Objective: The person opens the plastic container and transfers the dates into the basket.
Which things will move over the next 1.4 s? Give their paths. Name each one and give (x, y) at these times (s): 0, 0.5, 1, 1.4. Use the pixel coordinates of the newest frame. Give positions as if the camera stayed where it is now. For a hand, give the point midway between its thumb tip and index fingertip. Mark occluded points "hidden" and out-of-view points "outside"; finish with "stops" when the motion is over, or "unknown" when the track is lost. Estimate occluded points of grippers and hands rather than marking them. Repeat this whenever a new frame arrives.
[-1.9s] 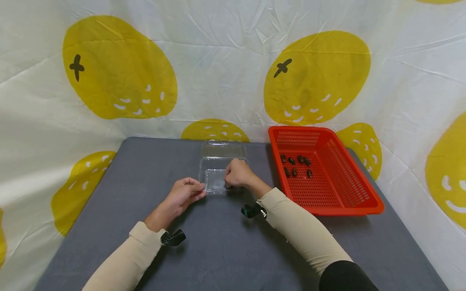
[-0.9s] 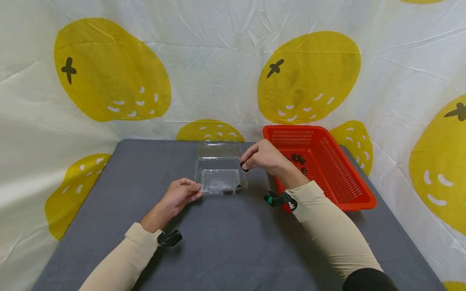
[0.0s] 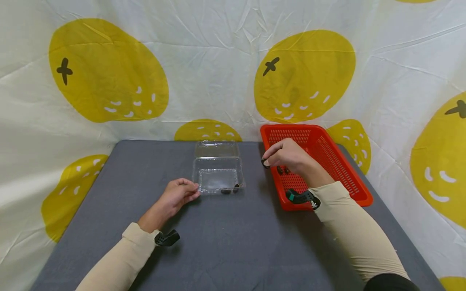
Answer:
dark brown date: (265, 164) (276, 165) (280, 166) (282, 167)
right hand: (269, 162) (280, 163) (286, 163) (287, 163)

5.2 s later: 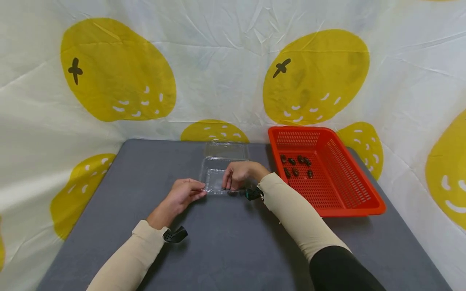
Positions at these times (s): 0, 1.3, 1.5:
dark brown date: (232, 192) (234, 181) (238, 177)

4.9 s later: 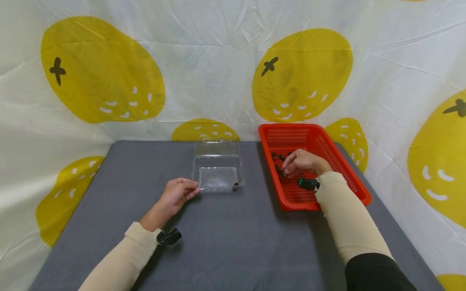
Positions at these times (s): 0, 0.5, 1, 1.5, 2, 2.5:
right hand: (289, 171) (291, 173) (293, 174) (296, 172) (280, 156) (254, 163)

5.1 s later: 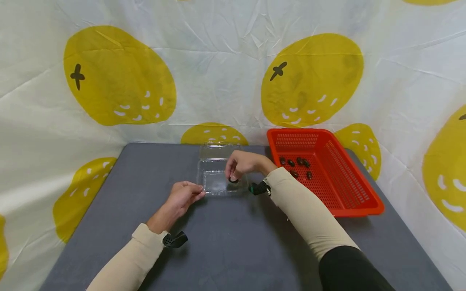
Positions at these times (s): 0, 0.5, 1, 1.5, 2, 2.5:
dark brown date: (234, 180) (244, 171) (266, 165) (287, 164) (302, 169) (307, 175)
right hand: (235, 180) (246, 169) (270, 163) (292, 161) (305, 166) (312, 171)

